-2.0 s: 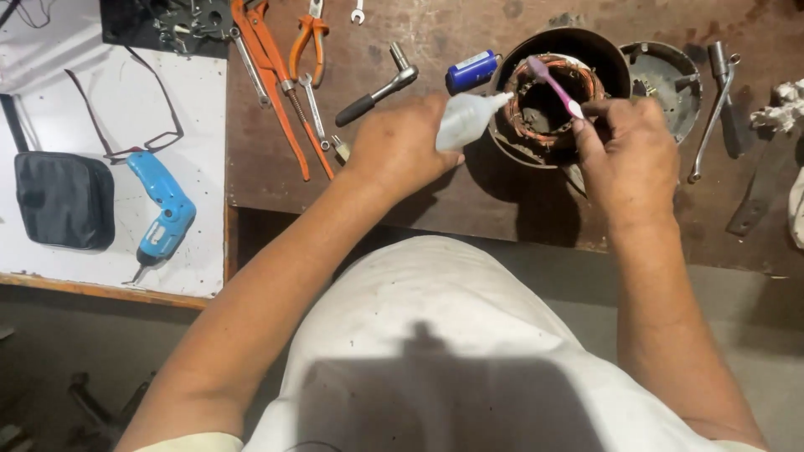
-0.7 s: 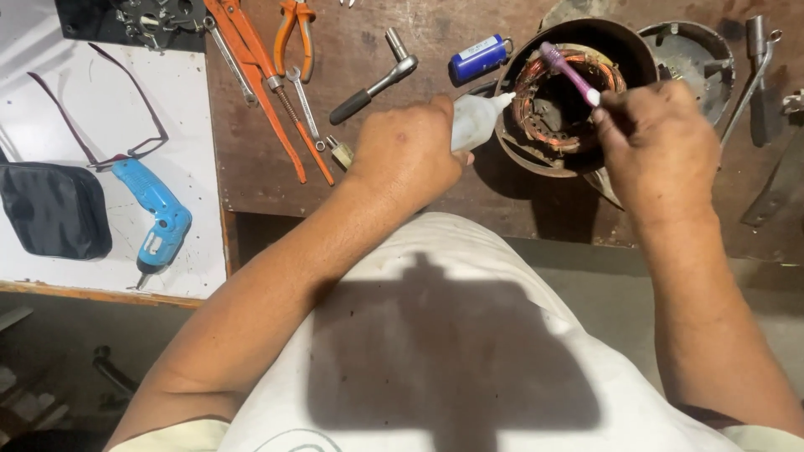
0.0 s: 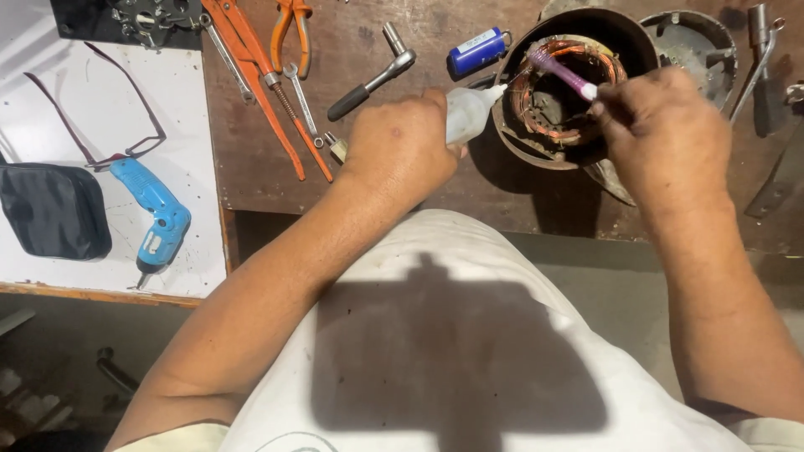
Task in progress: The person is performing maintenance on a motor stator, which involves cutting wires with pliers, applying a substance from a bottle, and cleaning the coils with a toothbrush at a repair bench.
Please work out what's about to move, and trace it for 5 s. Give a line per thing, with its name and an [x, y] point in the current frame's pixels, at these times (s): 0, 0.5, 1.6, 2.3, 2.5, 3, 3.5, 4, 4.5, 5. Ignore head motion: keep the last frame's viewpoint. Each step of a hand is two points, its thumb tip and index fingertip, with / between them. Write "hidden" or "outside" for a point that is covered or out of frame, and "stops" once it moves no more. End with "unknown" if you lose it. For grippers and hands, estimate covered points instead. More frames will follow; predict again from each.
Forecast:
pink toothbrush: [575, 83] [558, 96] [551, 105] [546, 100] [569, 81] [564, 90] [551, 119] [570, 79] [555, 93] [585, 62]
translucent plastic squeeze bottle: [461, 114] [458, 113] [452, 128] [464, 116] [456, 120] [447, 140] [445, 146] [448, 140] [454, 132] [444, 128]
left hand: [458, 148]/[428, 116] [458, 149]/[424, 118] [454, 164]/[415, 134] [465, 152]/[425, 121] [461, 157]/[419, 127] [449, 174]/[413, 144] [447, 179]/[410, 149] [450, 174]/[415, 144] [455, 166]/[418, 137] [450, 164]/[408, 139]
right hand: [598, 109]/[610, 91] [588, 118]/[598, 99] [582, 125]/[591, 108] [570, 123]/[584, 109] [580, 117]/[593, 103] [589, 120]/[593, 103] [589, 136]/[592, 117] [602, 104]/[607, 90] [583, 116]/[591, 100] [599, 100]/[608, 77]

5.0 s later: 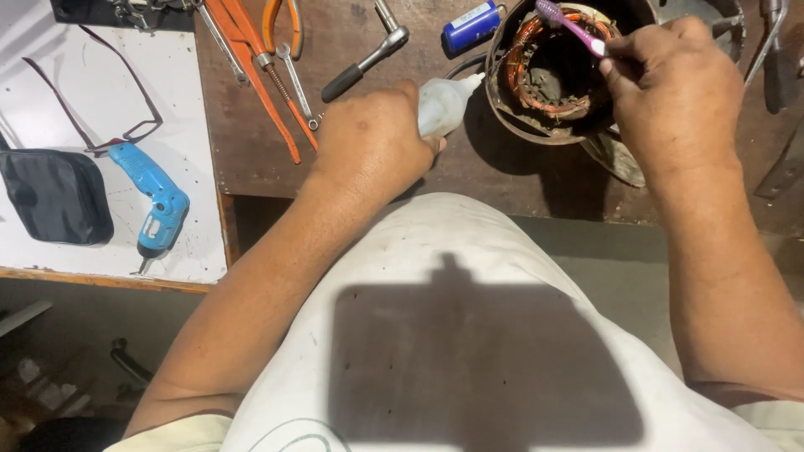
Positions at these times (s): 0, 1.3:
pink toothbrush: [584, 36] [606, 124]
translucent plastic squeeze bottle: [438, 107] [394, 86]
left hand: [445, 144]/[402, 118] [418, 121]/[390, 64]
right hand: [599, 77]/[608, 52] [635, 137]/[635, 145]

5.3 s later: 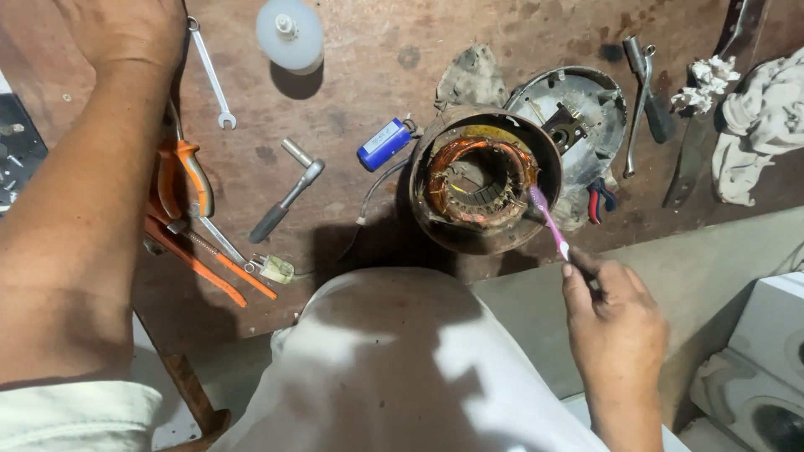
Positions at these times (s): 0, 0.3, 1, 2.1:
pink toothbrush: [554, 230] [548, 248] [546, 220] [542, 221]
right hand: [572, 271]/[574, 255] [562, 291]/[567, 279] [553, 261]/[555, 249] [546, 265]/[547, 252]

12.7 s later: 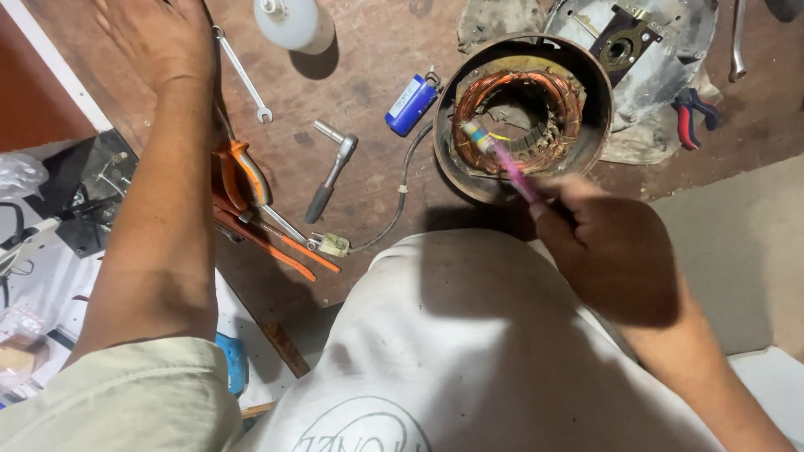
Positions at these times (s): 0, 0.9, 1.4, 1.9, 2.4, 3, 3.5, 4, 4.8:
pink toothbrush: [513, 171] [664, 111] [651, 86] [657, 71] [662, 67] [664, 66] [660, 69] stops
right hand: [534, 215]/[518, 192] [647, 123]/[652, 132] [635, 115]/[647, 120] [638, 106]/[644, 113] [637, 105]/[653, 104] [639, 104]/[655, 103] [640, 107]/[651, 105] [638, 105]/[647, 108] [638, 107]/[647, 110]

